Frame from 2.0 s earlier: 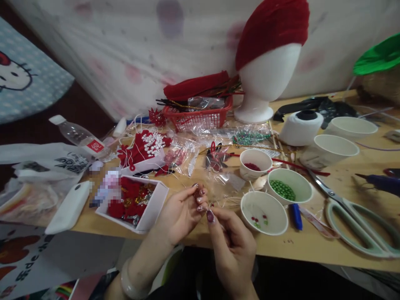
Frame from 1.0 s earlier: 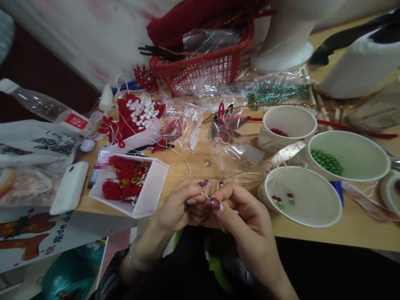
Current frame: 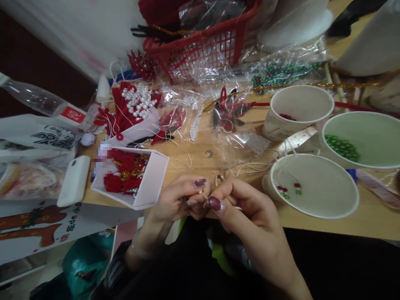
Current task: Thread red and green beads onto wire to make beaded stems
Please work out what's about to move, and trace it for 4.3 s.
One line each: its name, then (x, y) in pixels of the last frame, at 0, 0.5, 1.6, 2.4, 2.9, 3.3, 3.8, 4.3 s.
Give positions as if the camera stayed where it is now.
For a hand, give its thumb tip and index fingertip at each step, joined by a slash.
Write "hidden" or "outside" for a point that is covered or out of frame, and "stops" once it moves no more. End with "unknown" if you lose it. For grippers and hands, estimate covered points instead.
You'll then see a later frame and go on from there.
thin white beading wire: (205, 197) (208, 205) (212, 207) (209, 196) (207, 192) (207, 190) (205, 191) (208, 186)
left hand: (205, 178)/(190, 202) (213, 190)/(194, 215) (218, 194)/(204, 218) (208, 185)/(193, 207) (205, 185)/(193, 210) (203, 189)/(196, 211) (201, 189)/(192, 214) (205, 181)/(197, 207)
right hand: (210, 195)/(215, 214) (210, 203)/(218, 221) (212, 204)/(223, 219) (209, 201)/(212, 210) (212, 194)/(208, 194) (216, 193)/(210, 197) (212, 193)/(202, 193) (212, 190)/(204, 188)

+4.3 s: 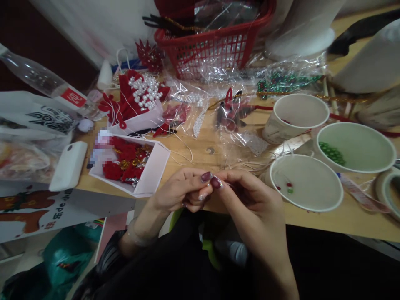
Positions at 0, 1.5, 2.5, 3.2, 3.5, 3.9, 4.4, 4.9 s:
thin white beading wire: (211, 178) (217, 167) (220, 169) (219, 171) (215, 174) (214, 176) (212, 177) (211, 180)
left hand: (209, 172)/(198, 197) (208, 162)/(208, 172) (220, 171)/(220, 169) (218, 174)/(213, 172) (217, 176)/(211, 174) (218, 179)/(214, 175) (213, 180)/(207, 171) (216, 180)/(211, 179)
right hand: (214, 181)/(208, 179) (226, 168)/(222, 170) (227, 171)/(222, 171) (226, 169)/(215, 176) (218, 176)/(213, 176) (217, 180)/(209, 174) (218, 180)/(208, 176) (215, 182)/(204, 178)

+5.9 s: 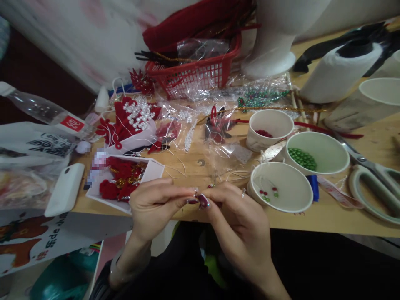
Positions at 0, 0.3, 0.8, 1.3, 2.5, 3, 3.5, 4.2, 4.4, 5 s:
thin white beading wire: (197, 193) (195, 193) (193, 193) (197, 190) (197, 188) (162, 174) (164, 168) (206, 187) (206, 189) (207, 183)
left hand: (196, 195)/(196, 190) (193, 193)/(192, 191) (186, 191)/(189, 191) (192, 185)/(197, 188) (194, 184)/(194, 187) (138, 168)/(135, 168) unknown
right hand: (205, 199)/(192, 198) (204, 200)/(193, 201) (202, 197)/(189, 195) (202, 192)/(195, 187) (202, 191)/(197, 190) (203, 191)/(199, 192) (213, 187)/(206, 175) (206, 198)/(197, 203) (206, 196)/(197, 203) (209, 196)/(199, 204)

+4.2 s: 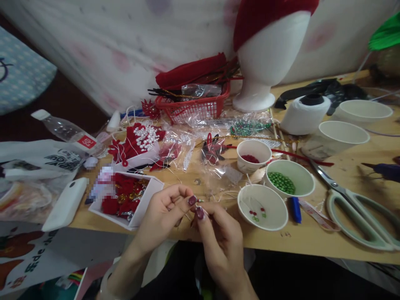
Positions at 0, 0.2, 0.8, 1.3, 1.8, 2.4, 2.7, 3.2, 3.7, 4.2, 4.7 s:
left hand: (196, 195)/(191, 202) (198, 199)/(192, 205) (198, 185)/(196, 197) (194, 187)/(200, 170) (190, 184)/(198, 173) (198, 186)/(200, 178) (198, 183)/(204, 180) (191, 175)/(187, 199) (199, 188)/(186, 212) (198, 188)/(194, 202) (199, 190)/(187, 216)
right hand: (198, 214)/(190, 219) (198, 212)/(190, 219) (201, 213)/(192, 220) (201, 210)/(191, 213) (204, 207)/(196, 214) (206, 210)/(197, 215) (204, 209)/(195, 217) (204, 207)/(195, 220) (204, 209)/(199, 225) (204, 209)/(197, 221) (201, 209)/(197, 226)

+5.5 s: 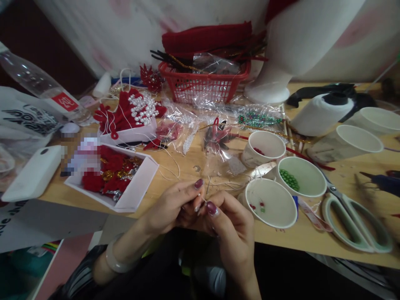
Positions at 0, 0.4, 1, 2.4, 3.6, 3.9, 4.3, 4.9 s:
thin white beading wire: (206, 197) (206, 199) (206, 199) (205, 198) (201, 195) (197, 193) stops
right hand: (209, 200)/(202, 220) (209, 201)/(206, 220) (207, 203)/(205, 223) (206, 200)/(203, 218) (200, 201)/(196, 211) (199, 201)/(193, 209) (200, 202)/(196, 212) (201, 201)/(199, 214)

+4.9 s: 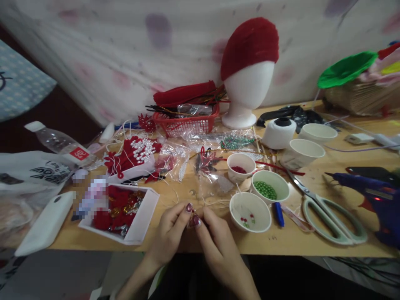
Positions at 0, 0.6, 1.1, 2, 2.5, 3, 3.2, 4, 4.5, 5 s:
thin white beading wire: (193, 214) (194, 215) (195, 214) (163, 207) (173, 210) (184, 218) (183, 215) (191, 213) stops
left hand: (192, 205)/(188, 225) (194, 206)/(187, 227) (192, 206)/(185, 229) (131, 190)/(119, 219) (147, 196)/(145, 215) (181, 205)/(173, 231) (177, 199)/(171, 225) (187, 209)/(192, 213) (187, 208)/(191, 214) (189, 210)/(195, 215)
right hand: (196, 221)/(196, 234) (197, 222)/(196, 236) (195, 221)/(194, 233) (195, 218)/(192, 218) (202, 215)/(197, 201) (190, 224)/(184, 231) (193, 222)/(189, 229) (195, 224)/(191, 219) (195, 223)/(190, 218) (196, 224)/(191, 222)

